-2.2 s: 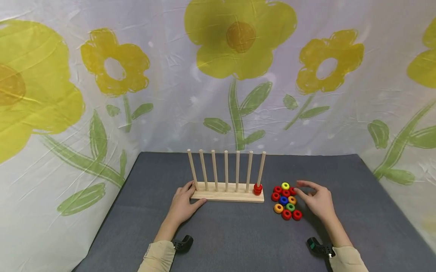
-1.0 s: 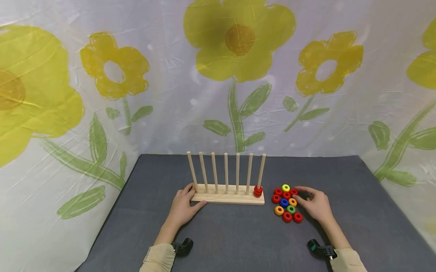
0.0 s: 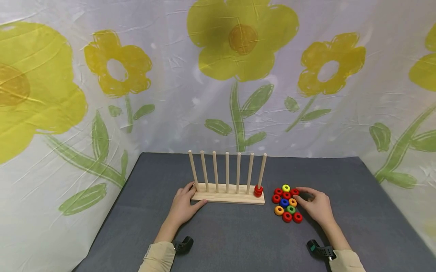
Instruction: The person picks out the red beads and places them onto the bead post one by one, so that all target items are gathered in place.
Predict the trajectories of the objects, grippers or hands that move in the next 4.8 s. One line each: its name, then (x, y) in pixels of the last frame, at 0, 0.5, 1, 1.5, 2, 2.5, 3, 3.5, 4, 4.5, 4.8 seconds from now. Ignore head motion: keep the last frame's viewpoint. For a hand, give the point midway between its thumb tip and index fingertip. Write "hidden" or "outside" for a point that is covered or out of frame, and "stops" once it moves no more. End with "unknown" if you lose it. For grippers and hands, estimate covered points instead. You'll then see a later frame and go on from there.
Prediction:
red wooden ring bead: (294, 192) (295, 189) (294, 185) (294, 182) (288, 183) (284, 181) (280, 179) (278, 177) (277, 175) (276, 172) (276, 170)
right hand: (288, 191) (287, 188) (287, 184) (286, 182) (281, 184) (277, 182) (274, 179) (272, 177) (270, 175) (269, 173) (269, 171)

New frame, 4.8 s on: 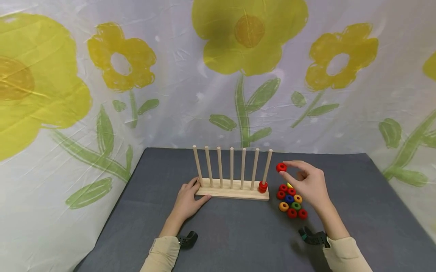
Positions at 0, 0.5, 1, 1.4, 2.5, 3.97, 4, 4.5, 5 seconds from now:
red wooden ring bead: (281, 167) (280, 164) (280, 159) (278, 154) (274, 149) (270, 151) (270, 151) (270, 153) (267, 161)
right hand: (274, 168) (273, 164) (274, 160) (273, 155) (268, 150) (264, 151) (264, 152) stops

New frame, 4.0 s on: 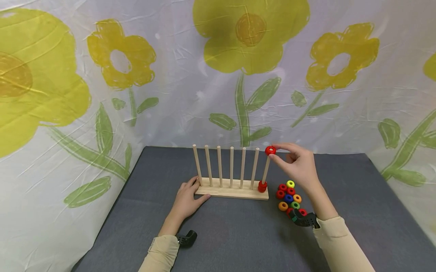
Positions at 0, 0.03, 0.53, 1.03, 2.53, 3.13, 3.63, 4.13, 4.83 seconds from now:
red wooden ring bead: (270, 150) (270, 150) (270, 152) (267, 161) (263, 181) stops
right hand: (264, 151) (264, 151) (264, 153) (264, 155) (283, 170) (291, 177) (296, 184) (298, 190) (301, 198)

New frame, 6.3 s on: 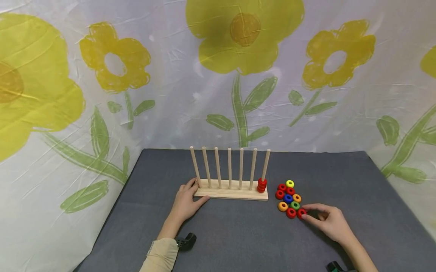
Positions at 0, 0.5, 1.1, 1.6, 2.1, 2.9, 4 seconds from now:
red wooden ring bead: (302, 213) (302, 213) (302, 213) (303, 211) (304, 209) (299, 203) (291, 193)
right hand: (294, 210) (294, 213) (294, 212) (295, 211) (296, 209) (292, 203) (284, 194)

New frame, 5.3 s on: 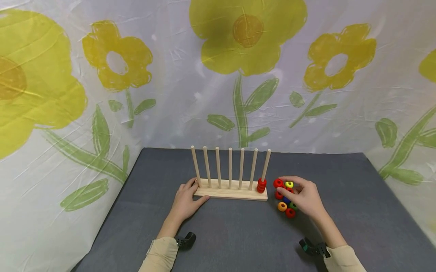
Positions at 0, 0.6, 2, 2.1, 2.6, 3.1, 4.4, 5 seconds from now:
red wooden ring bead: (279, 183) (275, 179) (276, 167) (276, 166) (276, 163) (275, 160) (276, 152) (276, 149)
right hand: (272, 184) (269, 180) (270, 167) (270, 167) (269, 164) (269, 161) (270, 155) (270, 151)

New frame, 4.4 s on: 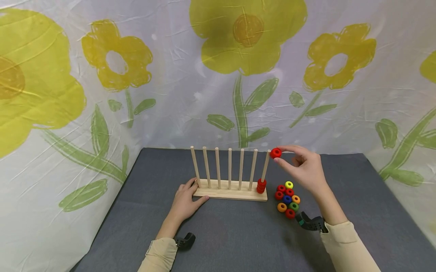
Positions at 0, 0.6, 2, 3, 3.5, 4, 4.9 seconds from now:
red wooden ring bead: (276, 153) (276, 149) (268, 154) (263, 178) stops
right hand: (270, 155) (270, 151) (263, 153) (271, 158) (284, 168) (292, 181) (297, 199)

